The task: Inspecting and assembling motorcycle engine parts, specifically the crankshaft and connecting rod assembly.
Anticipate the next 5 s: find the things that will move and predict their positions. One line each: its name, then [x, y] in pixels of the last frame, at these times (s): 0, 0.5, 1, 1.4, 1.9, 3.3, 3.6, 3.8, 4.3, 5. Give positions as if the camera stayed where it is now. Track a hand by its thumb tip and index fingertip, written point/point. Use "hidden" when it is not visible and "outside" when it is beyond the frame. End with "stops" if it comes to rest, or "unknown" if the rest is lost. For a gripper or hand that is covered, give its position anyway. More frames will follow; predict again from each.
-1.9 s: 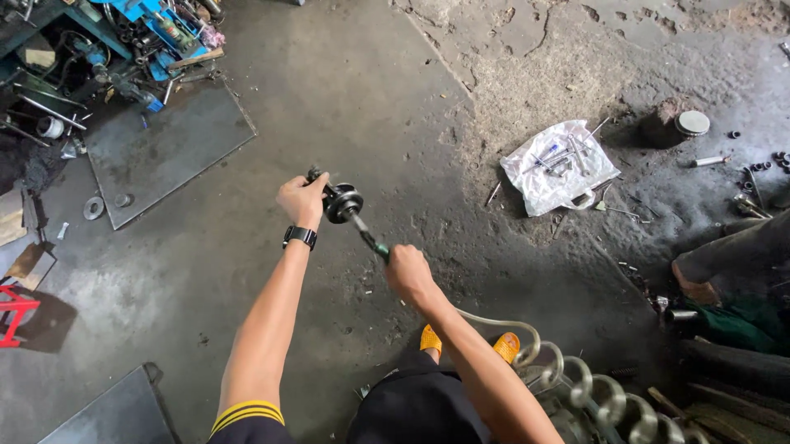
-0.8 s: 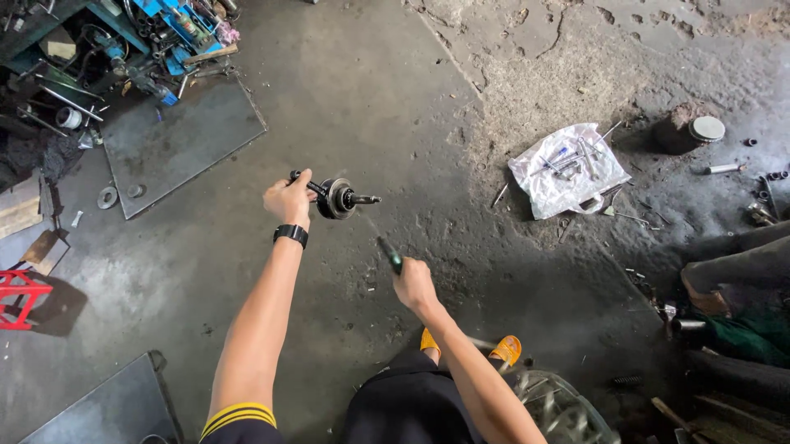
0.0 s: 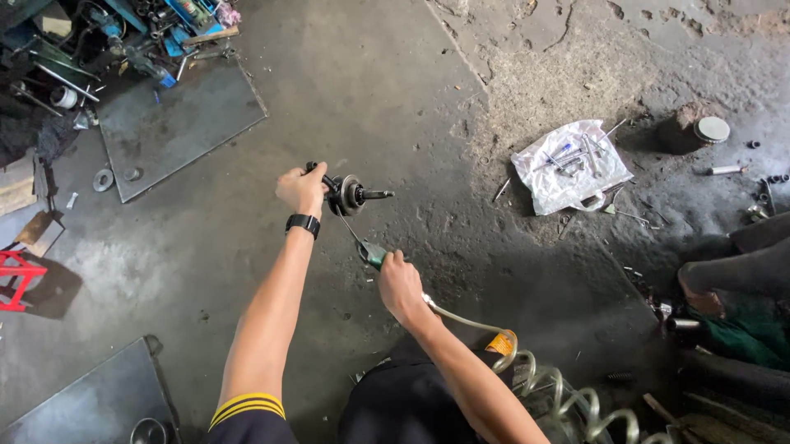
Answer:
motorcycle crankshaft with connecting rod: [348, 195] [349, 191] [346, 195] [342, 185] [344, 185] hidden hidden [331, 206] [224, 266] outside
green air blow gun with coiled hose: [373, 255] [381, 253] [401, 240] [401, 247] [389, 249] outside hidden hidden hidden hidden
left hand: [320, 162]/[317, 179] [326, 164]/[322, 180] [328, 171]/[326, 175] [312, 157]/[314, 156] [318, 159]/[319, 158] unknown
right hand: [389, 271]/[391, 266] [390, 268]/[394, 266] [399, 254]/[409, 256] [397, 262]/[411, 267] [399, 267]/[404, 263] outside unknown

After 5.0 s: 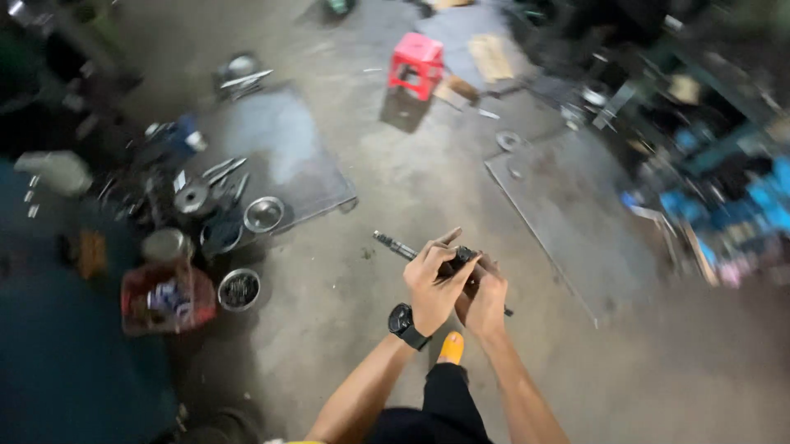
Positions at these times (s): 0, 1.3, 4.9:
motorcycle crankshaft with connecting rod: [454, 271] [341, 19] [191, 189]
left hand: [472, 259]/[453, 256] [319, 26]/[328, 25] [228, 171]/[228, 177]
right hand: [455, 273]/[456, 262] outside [186, 105]/[182, 105]

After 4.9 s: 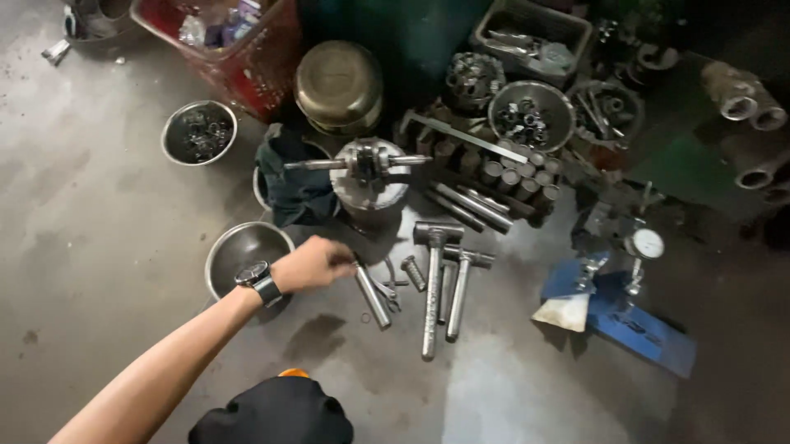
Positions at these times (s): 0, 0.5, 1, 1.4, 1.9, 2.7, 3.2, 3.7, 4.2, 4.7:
motorcycle crankshaft with connecting rod: [365, 163] [356, 159] [364, 164] [346, 158] [344, 151] [370, 171] [371, 174] [366, 165] [353, 162] [353, 164]
steel puller tool with side handle: hidden hidden [499, 145] [434, 145] [433, 154] [452, 163] [453, 166] [452, 160] [438, 159] [439, 160]
left hand: [351, 271]/[351, 261] [311, 169]/[313, 158] [319, 176]/[321, 170] [323, 154]/[320, 137] [396, 169]/[404, 133] [420, 172]/[428, 158] [422, 171]/[433, 159] [420, 165]/[430, 153] [404, 171]/[420, 151] [404, 169]/[421, 152]
right hand: [731, 378]/[739, 370] [666, 300]/[696, 297] [479, 169]/[495, 164] [429, 167]/[441, 154] [413, 185]/[422, 193] [451, 322]/[472, 322] [397, 321]/[440, 293] [521, 151]/[512, 175] [487, 142]/[489, 138] [492, 144]/[495, 135]

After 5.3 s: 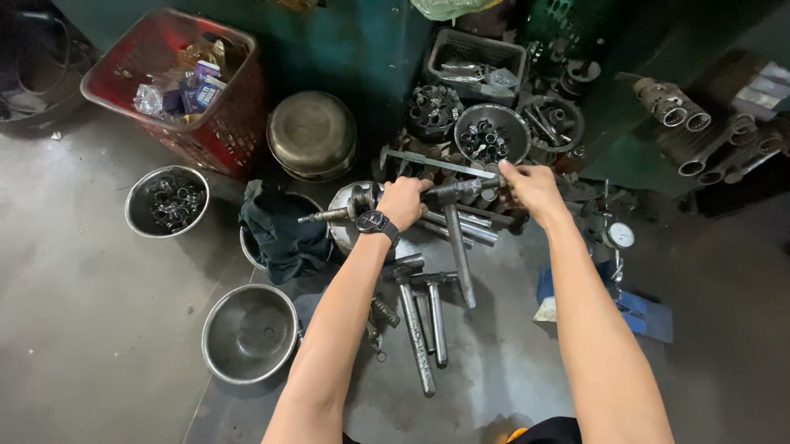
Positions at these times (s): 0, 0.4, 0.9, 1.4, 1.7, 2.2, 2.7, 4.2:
motorcycle crankshaft with connecting rod: [363, 205] [363, 204] [362, 203] [361, 203] [368, 204] [373, 211] [386, 215] [380, 215]
steel puller tool with side handle: [449, 194] [450, 192] [449, 193] [448, 194] [453, 196] [452, 200] [462, 203] [468, 203]
left hand: [423, 209]/[431, 185] [424, 208]/[432, 185] [425, 209]/[432, 185] [423, 209]/[432, 187] [459, 213]/[446, 189] [467, 192]/[467, 188] [483, 194]/[483, 191] [485, 206]/[481, 188]
right hand: [505, 163]/[501, 179] [502, 169]/[507, 194] [498, 173]/[503, 198] [491, 179]/[500, 193] [499, 193]/[498, 182] [506, 198]/[506, 186] [487, 301]/[507, 312] [514, 280]/[517, 284]

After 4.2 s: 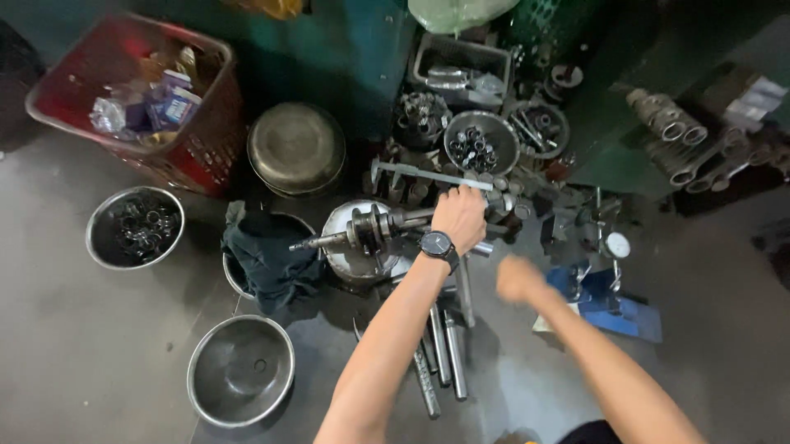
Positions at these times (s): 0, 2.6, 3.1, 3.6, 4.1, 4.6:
motorcycle crankshaft with connecting rod: [367, 231] [353, 210] [314, 229] [347, 228] [337, 233] [313, 231]
steel puller tool with side handle: [457, 215] [401, 212] [398, 213] [420, 213] [410, 213] [397, 210]
long steel wrench: hidden hidden hidden [560, 392] [499, 274] [457, 237]
left hand: [474, 217]/[469, 199] [416, 208]/[405, 187] [420, 208]/[415, 197] [441, 203]/[442, 201] [435, 206]/[434, 203] [416, 204]/[416, 200]

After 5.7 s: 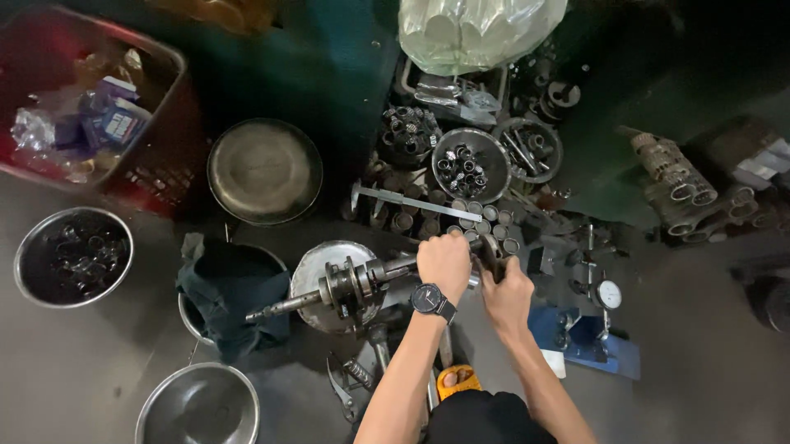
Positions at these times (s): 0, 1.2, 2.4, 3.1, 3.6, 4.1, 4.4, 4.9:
steel puller tool with side handle: [434, 259] [443, 265] [448, 270] [443, 256] [444, 265] [447, 272] [447, 265] [443, 261]
long steel wrench: [496, 264] [548, 298] [558, 319] [514, 303] [558, 263] [505, 274] [511, 309] [556, 246]
left hand: [456, 245]/[455, 248] [478, 262]/[474, 263] [484, 266]/[482, 265] [477, 250]/[477, 253] [485, 262]/[480, 260] [489, 274]/[486, 275] [482, 257]/[482, 259] [481, 257]/[480, 257]
right hand: [487, 268]/[501, 269] [612, 279]/[607, 242] [574, 301]/[573, 277] [528, 321]/[507, 336] [574, 213]/[557, 204] [487, 234]/[482, 241] [525, 334]/[509, 336] [587, 193]/[576, 185]

